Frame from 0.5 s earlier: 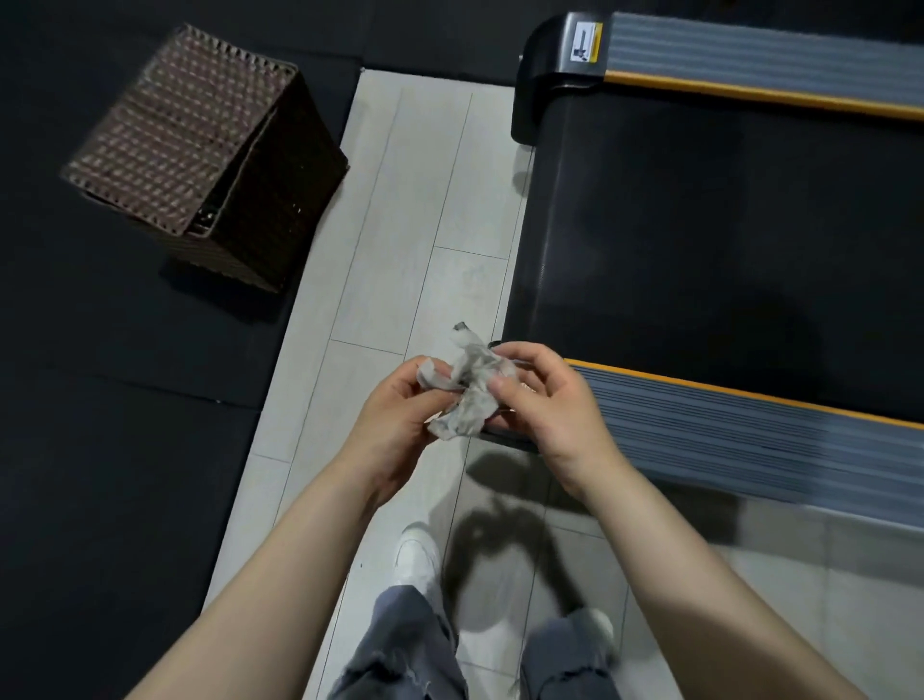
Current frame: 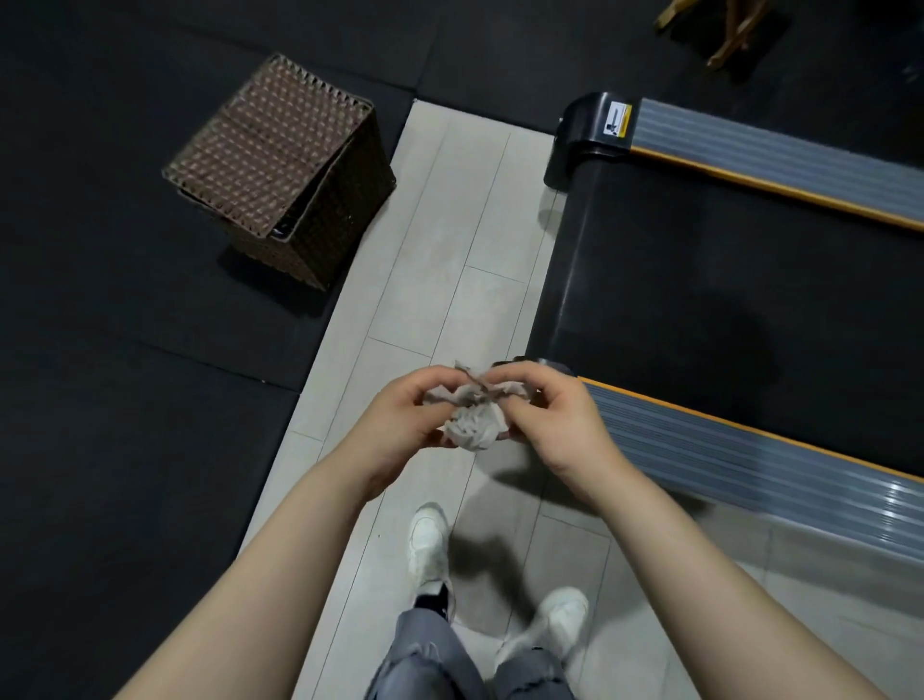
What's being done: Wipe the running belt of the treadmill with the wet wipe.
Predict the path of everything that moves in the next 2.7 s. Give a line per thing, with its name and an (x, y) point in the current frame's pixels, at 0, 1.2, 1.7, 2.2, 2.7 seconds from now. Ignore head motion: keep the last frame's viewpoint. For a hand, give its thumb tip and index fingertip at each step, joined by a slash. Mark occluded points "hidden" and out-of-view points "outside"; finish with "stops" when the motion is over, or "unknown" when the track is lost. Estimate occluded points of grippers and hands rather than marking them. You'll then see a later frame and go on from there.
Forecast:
crumpled dirty wet wipe: (474, 411) (190, 487) outside outside hidden
left hand: (462, 413)/(479, 395) (69, 629)/(78, 578) outside outside outside
right hand: (502, 401)/(482, 378) (212, 445)/(200, 444) outside outside outside

